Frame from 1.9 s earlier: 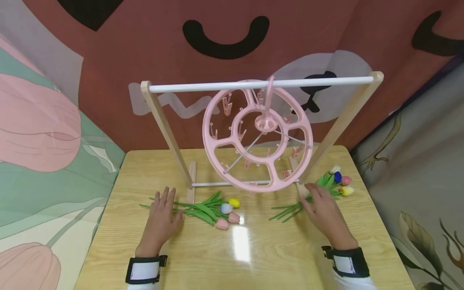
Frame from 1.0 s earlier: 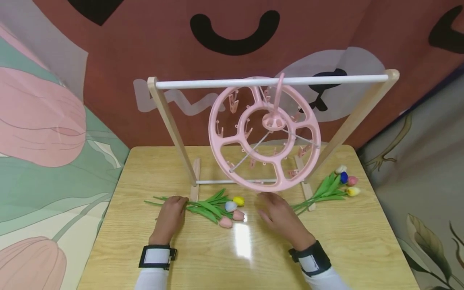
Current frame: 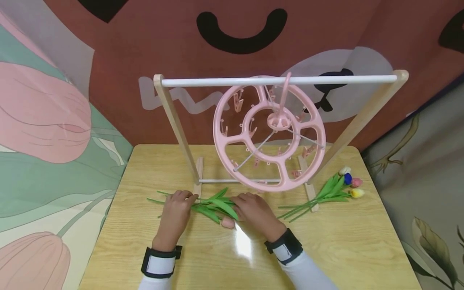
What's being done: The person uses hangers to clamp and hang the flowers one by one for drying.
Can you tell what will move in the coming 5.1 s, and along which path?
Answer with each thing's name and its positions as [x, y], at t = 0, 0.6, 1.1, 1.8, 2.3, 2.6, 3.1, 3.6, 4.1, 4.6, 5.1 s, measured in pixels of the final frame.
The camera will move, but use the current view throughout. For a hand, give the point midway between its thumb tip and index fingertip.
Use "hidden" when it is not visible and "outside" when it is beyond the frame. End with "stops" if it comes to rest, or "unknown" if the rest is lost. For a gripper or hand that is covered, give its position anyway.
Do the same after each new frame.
light blue tulip: [210, 201] [213, 194] [210, 192] [204, 192] [210, 192] [210, 190] [214, 187] [216, 185] [216, 184] [218, 184] [220, 182]
left hand: [195, 199] [210, 200] [218, 191] [212, 193] [216, 193] [217, 191] [220, 188] [223, 186] stops
right hand: [233, 204] [235, 204] [231, 201] [237, 179] [232, 173] [231, 174] [230, 181] [230, 183] [230, 183] [230, 182] [238, 187]

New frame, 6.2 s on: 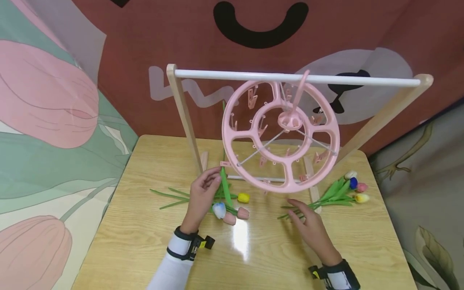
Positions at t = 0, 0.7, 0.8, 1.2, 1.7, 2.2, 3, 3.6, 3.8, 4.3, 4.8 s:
light blue tulip: [223, 172] [240, 162] stops
pink tulip: [216, 205] [216, 205] [216, 205] [216, 205] [220, 206] [233, 206] [232, 197] [233, 193] [233, 192] [232, 190] [234, 189]
left hand: [222, 173] [208, 190] [206, 195] [203, 200] [201, 202] [219, 204] [231, 202] [239, 195] stops
right hand: [291, 206] [290, 202] [290, 201] [288, 202] [275, 204] [257, 208] [257, 206] [252, 204] [257, 198] [261, 180] [258, 179]

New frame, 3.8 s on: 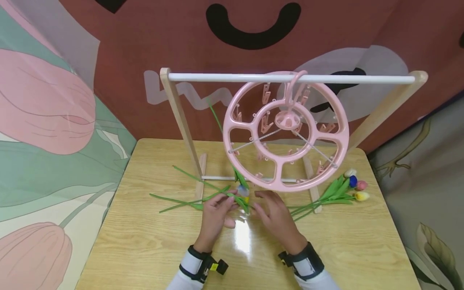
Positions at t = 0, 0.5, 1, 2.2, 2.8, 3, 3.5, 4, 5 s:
pink tulip: [228, 194] [226, 192] [229, 191] [237, 190] [237, 188] [236, 187] [230, 184] [231, 181] [271, 185]
left hand: [237, 197] [233, 194] [235, 194] [240, 189] [241, 190] [239, 189] [232, 185] [232, 184] [206, 204]
right hand: [256, 198] [259, 181] [255, 180] [250, 183] [249, 182] [253, 186] [269, 198] [299, 199] [298, 199]

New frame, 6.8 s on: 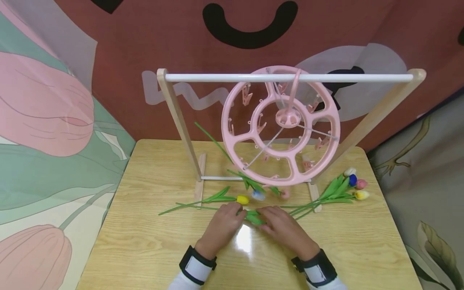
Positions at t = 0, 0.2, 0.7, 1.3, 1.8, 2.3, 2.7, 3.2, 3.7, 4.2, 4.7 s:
pink tulip: [237, 211] [238, 210] [240, 203] [247, 202] [246, 201] [250, 203] [249, 201] [250, 200] [248, 196] [250, 195] [250, 193]
left hand: [245, 215] [248, 214] [249, 214] [258, 207] [256, 208] [258, 211] [258, 209] [258, 204] [255, 199] [259, 198] [259, 196]
right hand: [260, 219] [261, 220] [266, 218] [266, 219] [310, 183] [309, 168] [302, 176] [285, 186] [274, 191] [266, 191] [263, 188]

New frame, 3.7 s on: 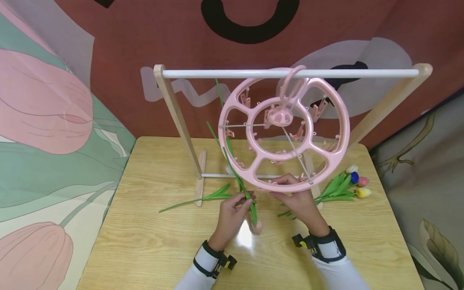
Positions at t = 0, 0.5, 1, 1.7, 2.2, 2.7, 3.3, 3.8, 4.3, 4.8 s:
pink tulip: [247, 195] [249, 194] [249, 191] [242, 189] [228, 184] [224, 179] [227, 176] [239, 173] stops
left hand: [255, 198] [259, 196] [259, 194] [249, 193] [235, 188] [229, 183] [232, 179] [229, 182] [192, 200] [191, 204]
right hand: [273, 189] [265, 189] [262, 186] [269, 193] [280, 198] [282, 197] [291, 196] [284, 198] [292, 197] [290, 198]

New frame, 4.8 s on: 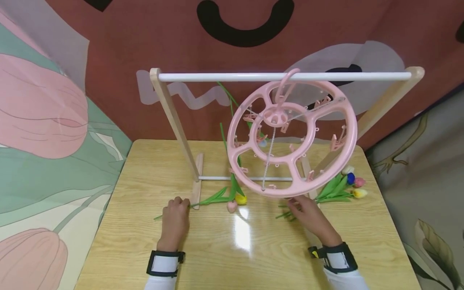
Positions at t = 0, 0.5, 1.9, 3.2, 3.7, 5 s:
yellow tulip: [207, 201] [191, 195] [233, 206] [241, 197] [241, 197] [251, 200]
left hand: [188, 207] [171, 198] [216, 200] [255, 202] [251, 200] [259, 205]
right hand: [288, 200] [283, 202] [261, 212] [262, 212] [280, 192] [264, 196]

